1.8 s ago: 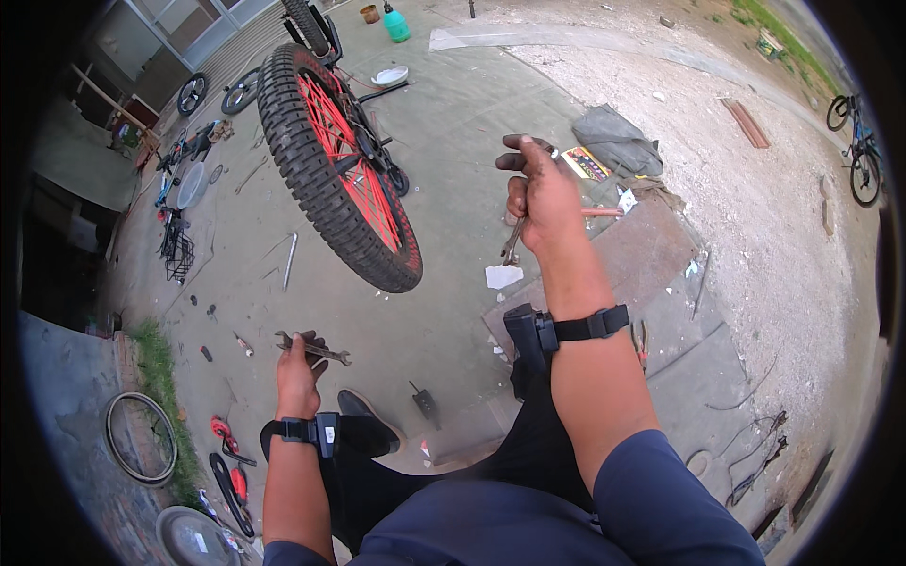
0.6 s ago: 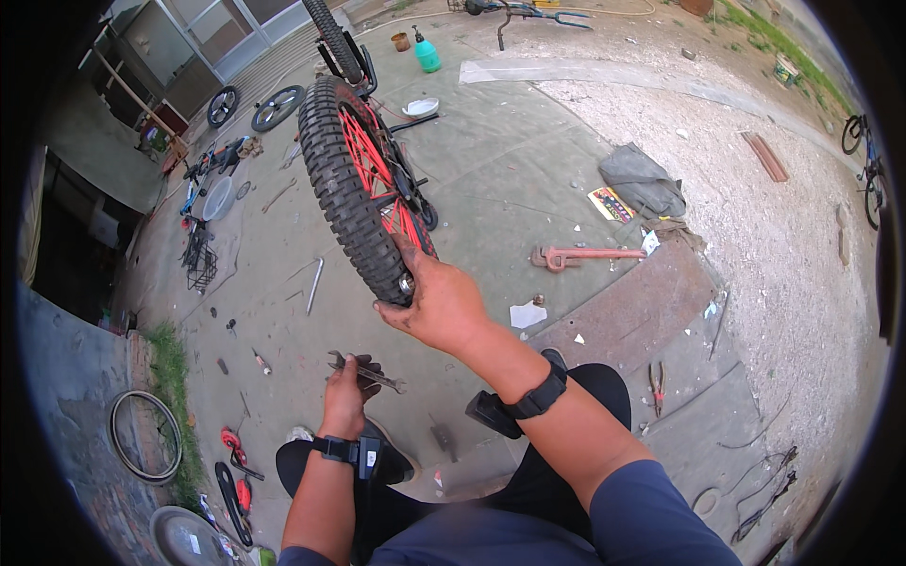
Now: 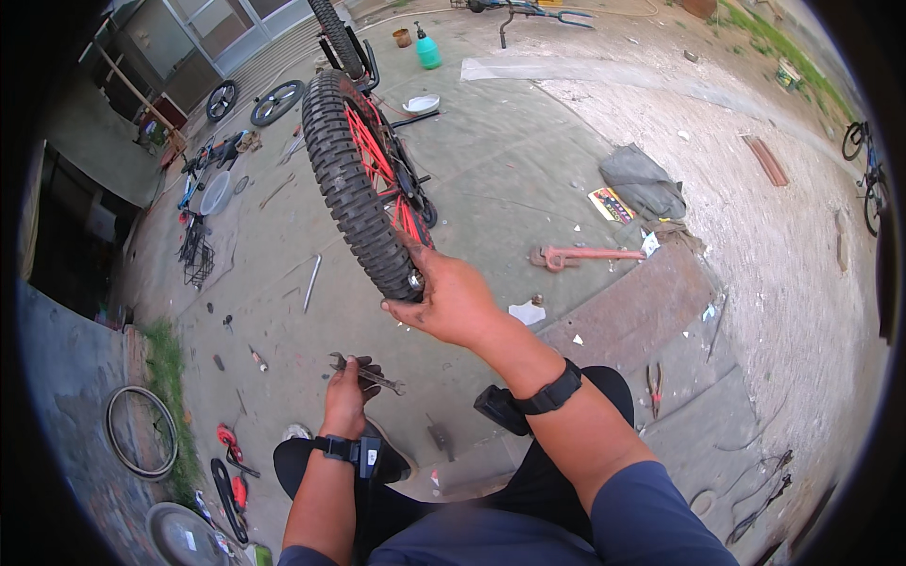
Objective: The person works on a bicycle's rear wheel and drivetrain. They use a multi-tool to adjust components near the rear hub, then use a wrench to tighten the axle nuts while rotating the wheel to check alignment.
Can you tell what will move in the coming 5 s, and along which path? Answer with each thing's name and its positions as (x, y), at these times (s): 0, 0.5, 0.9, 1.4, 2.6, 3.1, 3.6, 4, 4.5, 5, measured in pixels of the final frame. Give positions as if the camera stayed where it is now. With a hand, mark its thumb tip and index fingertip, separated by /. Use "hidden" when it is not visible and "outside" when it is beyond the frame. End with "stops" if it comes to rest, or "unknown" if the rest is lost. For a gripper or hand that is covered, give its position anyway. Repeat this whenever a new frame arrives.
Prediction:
small dark open-end wrench: (367, 374) (350, 333) (383, 275) (408, 263) (414, 264) (428, 274) (428, 278) (430, 274) (430, 279) hidden
socket wrench multi-tool: (415, 283) (447, 277) (505, 227) (470, 210) (474, 212) (466, 226) (466, 228) (466, 230) (458, 216) (450, 203)
red-spoked bicycle wheel with sprocket: (368, 187) (375, 200) (414, 183) (421, 182) (432, 178) (432, 180) (430, 181) (431, 180) (428, 187) (371, 208)
left hand: (349, 358)/(369, 361) (356, 304)/(360, 311) (396, 251)/(403, 257) (412, 248)/(427, 255) (423, 256)/(430, 254) (434, 270)/(433, 274) (434, 272)/(436, 269) (435, 270)/(437, 268) (435, 277)/(437, 273) (421, 286)/(420, 278)
right hand: (395, 310)/(403, 230) (397, 309)/(420, 240) (473, 224)/(476, 213) (459, 195)/(458, 193) (448, 187)/(448, 188) (451, 190)/(451, 193) (451, 193)/(452, 196) (450, 189)/(451, 193) (440, 187)/(441, 192) (423, 186)/(426, 193)

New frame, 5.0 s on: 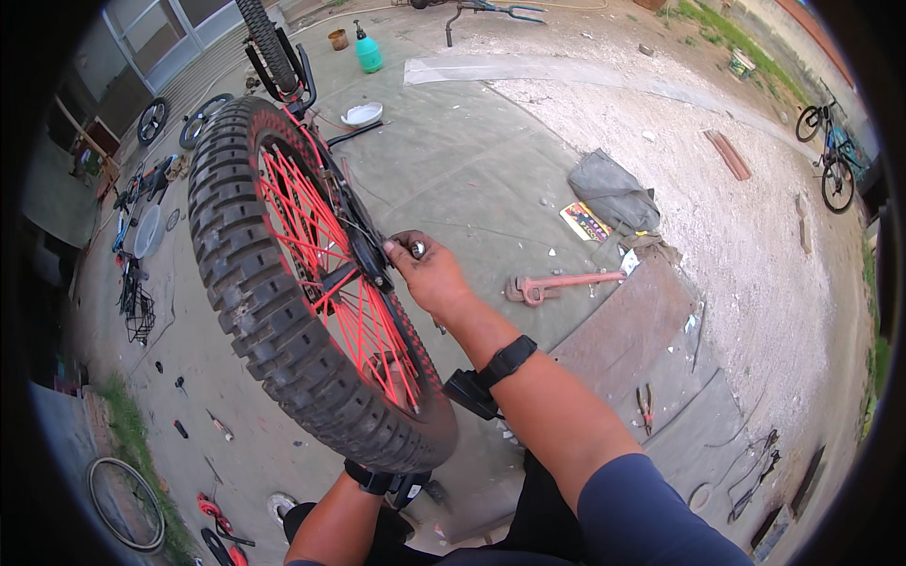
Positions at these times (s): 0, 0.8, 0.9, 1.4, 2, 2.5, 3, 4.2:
small dark open-end wrench: hidden hidden hidden hidden (323, 341) (365, 374) (376, 414) (148, 508)
socket wrench multi-tool: (422, 262) (428, 258) (425, 258) hidden hidden (456, 289) (526, 239) (45, 357)
red-spoked bicycle wheel with sprocket: (323, 283) (327, 281) (330, 282) (390, 259) (425, 233) (436, 230) stops
left hand: (401, 369)/(396, 356) (408, 382)/(409, 366) (414, 385)/(414, 367) (412, 368)/(415, 351) (312, 332)/(332, 322) (364, 379)/(370, 384) (376, 418)/(378, 419) (141, 506)/(158, 509)
right hand: (386, 244)/(389, 248) (389, 242)/(391, 244) (389, 242)/(390, 243) (405, 239)/(402, 244) (420, 245)/(415, 231) (423, 228)/(418, 219) (522, 186)/(514, 183) (51, 370)/(71, 376)

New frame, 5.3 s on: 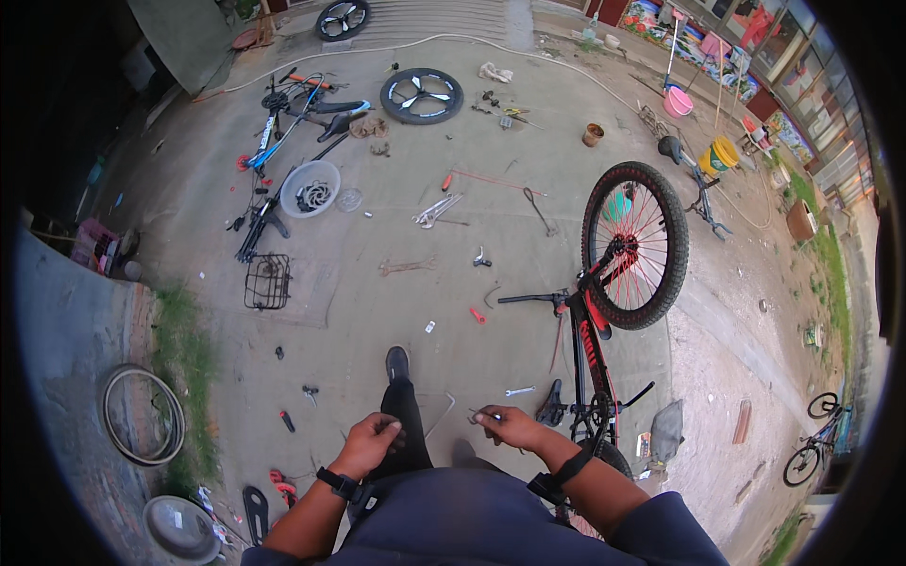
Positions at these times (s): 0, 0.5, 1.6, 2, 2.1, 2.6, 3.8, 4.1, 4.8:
socket wrench multi-tool: (487, 416) (528, 344) (536, 147) (520, 86) (522, 82) (519, 90) (481, 111) (474, 115) (465, 54)
large silver open-end wrench: (477, 109) (477, 109) (477, 109) (477, 109) (477, 109) (477, 109) (478, 110) (473, 113) (458, 54)
left hand: (395, 425)/(397, 426) (314, 304)/(315, 311) (388, 111)/(385, 120) (399, 73)/(397, 80) (403, 70)/(401, 77) (416, 79)/(414, 85) (383, 124)/(382, 129) (388, 122)/(387, 128) (433, 67)/(439, 74)
right hand: (476, 418)/(476, 422) (520, 326)/(515, 349) (532, 136)/(529, 149) (516, 82)/(513, 88) (516, 79)/(514, 84) (514, 89)/(512, 93) (473, 110)/(481, 115) (470, 112)/(477, 114) (458, 56)/(459, 56)

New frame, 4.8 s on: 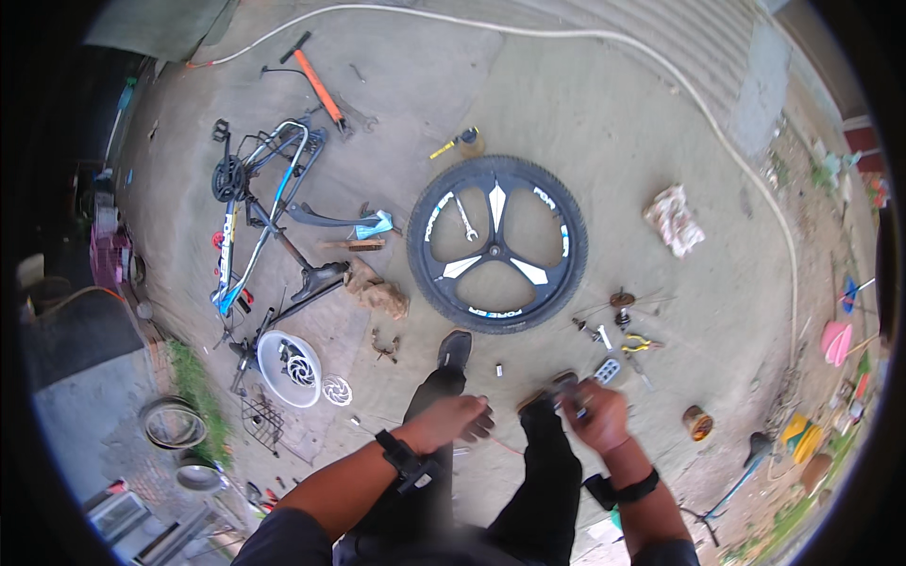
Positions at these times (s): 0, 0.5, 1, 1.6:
socket wrench multi-tool: (578, 410) (450, 524) (516, 432) (268, 413)
large silver open-end wrench: (563, 402) (331, 516) (359, 562) outside
left hand: (479, 400)/(486, 412) (320, 479)/(337, 480) (354, 543)/(372, 543) (351, 565)/(365, 561)
right hand: (561, 401)/(566, 393) (440, 535)/(435, 509) (492, 445)/(517, 424) (270, 432)/(285, 414)

